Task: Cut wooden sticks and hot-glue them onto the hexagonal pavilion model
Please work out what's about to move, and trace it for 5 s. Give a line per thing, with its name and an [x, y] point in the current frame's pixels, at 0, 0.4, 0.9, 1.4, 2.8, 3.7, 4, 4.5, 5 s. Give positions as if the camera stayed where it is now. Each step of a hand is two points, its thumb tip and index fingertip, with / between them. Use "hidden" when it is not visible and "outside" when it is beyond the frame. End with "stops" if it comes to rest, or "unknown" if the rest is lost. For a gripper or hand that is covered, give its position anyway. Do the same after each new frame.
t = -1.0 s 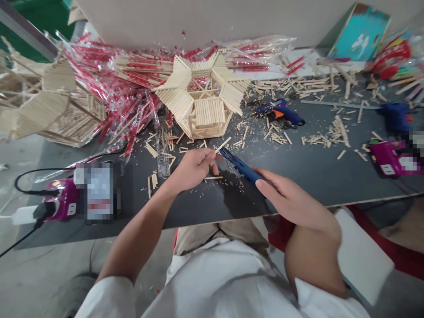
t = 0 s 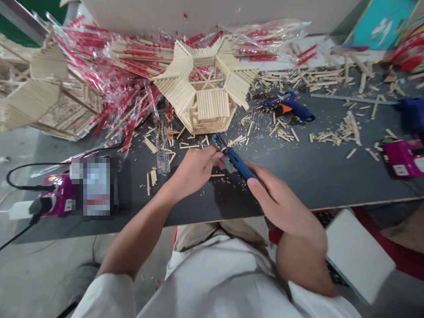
blue cutting pliers: [237, 161] [235, 161] [236, 162] [235, 163] [234, 165] [232, 163] [233, 163] [235, 168] [253, 178]
long wooden stick: [222, 151] [220, 151] [221, 150] [220, 151] [222, 152] [219, 152] [220, 151] [221, 157] [211, 177]
left hand: [219, 153]/[224, 164] [218, 154]/[222, 166] [215, 157]/[220, 164] [215, 157]/[217, 167] [214, 160]/[216, 167] [213, 158]/[213, 168] [212, 159]/[214, 168] [216, 160]/[214, 174] [204, 174]/[204, 183]
right hand: [247, 179]/[235, 161] [245, 182]/[234, 161] [238, 183]/[234, 163] [242, 184]/[232, 160] [243, 189]/[235, 168] [240, 176]/[245, 187] [240, 177]/[242, 183] [240, 180]/[245, 183] [254, 184]/[263, 188]

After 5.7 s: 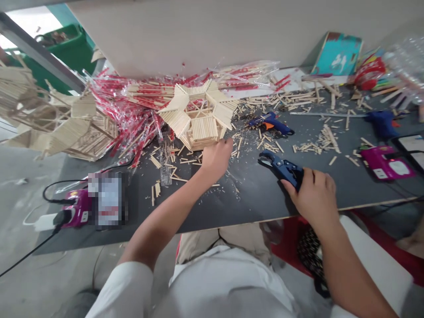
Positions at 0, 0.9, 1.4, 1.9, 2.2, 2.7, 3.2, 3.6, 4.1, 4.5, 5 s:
blue cutting pliers: [285, 171] [263, 157] stops
blue glue gun with orange trigger: [272, 123] [267, 120] [271, 79] [243, 87] [235, 92] [234, 93] [234, 94] [234, 94] [235, 91] [235, 90] [236, 88]
short cut wooden stick piece: hidden [226, 156] [182, 131] [188, 127] [190, 124] [190, 122] [192, 117] [193, 118] [193, 118] [193, 118] hidden
left hand: [223, 150]/[228, 148] [219, 155]/[220, 164] [177, 130]/[180, 132] [185, 126]/[188, 113] [195, 133]/[199, 117] [198, 136]/[201, 115] [199, 131]/[202, 112] [200, 131]/[200, 112] [200, 132]/[201, 112] [199, 133]/[200, 113] [203, 136]/[204, 116]
right hand: [284, 180]/[304, 168] [263, 130]/[272, 126] [262, 98]/[271, 84] [243, 107]/[249, 96] [244, 111]/[248, 102] [244, 109]/[242, 104] [245, 108]/[243, 104] [245, 109]/[243, 103] [247, 105]/[245, 99] [247, 103]/[245, 97] [249, 100]/[248, 95]

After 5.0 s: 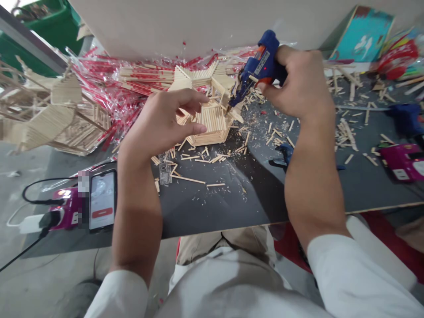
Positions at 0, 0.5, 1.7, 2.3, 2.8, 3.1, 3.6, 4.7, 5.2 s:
blue glue gun with orange trigger: [262, 63] [269, 56] [283, 114] [296, 126] stops
left hand: [209, 129]/[211, 105] [209, 127]/[207, 104] [216, 130]/[218, 102] [230, 130]/[230, 107] [234, 132]/[232, 110] [233, 132]/[232, 110] [230, 132]/[232, 104] [226, 133]/[227, 104] [221, 131]/[230, 106]
right hand: [264, 86]/[265, 79] [263, 82]/[260, 59] [278, 112]/[288, 116] [268, 111]/[271, 107] [259, 119]/[257, 115] [260, 119]/[257, 116] [231, 107]/[226, 103] [225, 112]/[225, 111] [229, 115]/[225, 114]

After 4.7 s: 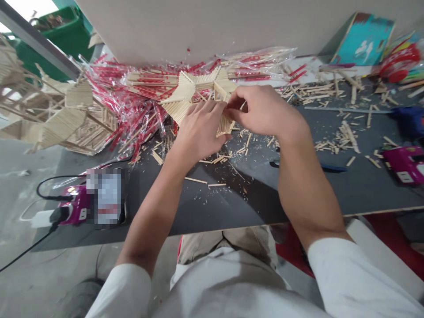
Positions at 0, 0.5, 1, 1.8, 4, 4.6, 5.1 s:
long wooden stick: [195, 180] [195, 180] [195, 180] [195, 180] hidden [200, 177] [222, 164]
left hand: [228, 134]/[229, 107] [223, 132]/[232, 109] [227, 130]/[229, 111] [228, 134]/[235, 110] [214, 183]/[211, 186] [191, 174]/[191, 180] [226, 166]/[223, 170]
right hand: [227, 114]/[227, 113] [230, 117]/[227, 116] [231, 115]/[226, 117] [234, 120]/[229, 117] [295, 117]/[311, 120] [300, 111]/[311, 113] [268, 87]/[263, 91]

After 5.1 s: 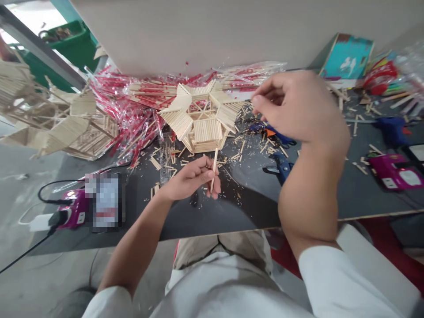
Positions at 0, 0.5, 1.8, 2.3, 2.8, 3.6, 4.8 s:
long wooden stick: [214, 170] [231, 149] [225, 150] [227, 148] [225, 147] [225, 147] [224, 134]
left hand: [218, 172]/[216, 175] [238, 146]/[237, 150] [232, 146]/[233, 149] [233, 144]/[234, 147] [231, 142]/[233, 146] [230, 141]/[232, 146] [224, 138]/[229, 145]
right hand: [255, 101]/[251, 104] [233, 123]/[231, 119] [225, 120]/[221, 122] [228, 122]/[222, 122] [227, 120]/[222, 123] [222, 126]/[222, 124] [224, 127]/[223, 124]

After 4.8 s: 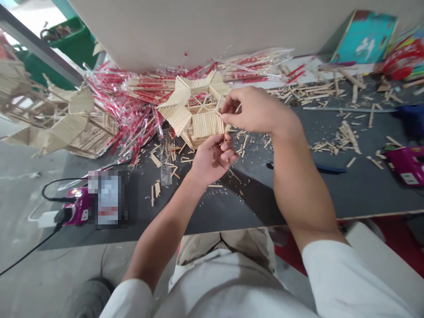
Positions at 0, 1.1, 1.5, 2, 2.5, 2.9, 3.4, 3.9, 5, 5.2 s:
blue cutting pliers: [272, 165] [272, 165] [272, 165] [272, 165] [272, 165] [272, 165] [297, 175] [258, 189] [221, 177] [222, 175]
long wooden stick: [223, 129] [221, 163] [215, 165] [212, 166] [211, 164] [214, 160] [216, 160] [218, 161] [217, 163] [218, 165]
left hand: [224, 133]/[228, 140] [214, 168]/[211, 176] [208, 169]/[206, 175] [208, 168]/[208, 174] [207, 166]/[206, 174] [204, 166]/[208, 166] [201, 168]/[208, 165] [204, 172]/[210, 170] [209, 168]/[212, 170] [211, 170]/[212, 172]
right hand: [223, 121]/[222, 118] [217, 169]/[219, 164] [211, 166]/[213, 166] [214, 165]/[212, 166] [213, 166]/[211, 169] [218, 165]/[219, 154] [289, 190]/[307, 158] [264, 192]/[277, 206] [232, 182]/[241, 201] [232, 180]/[238, 198]

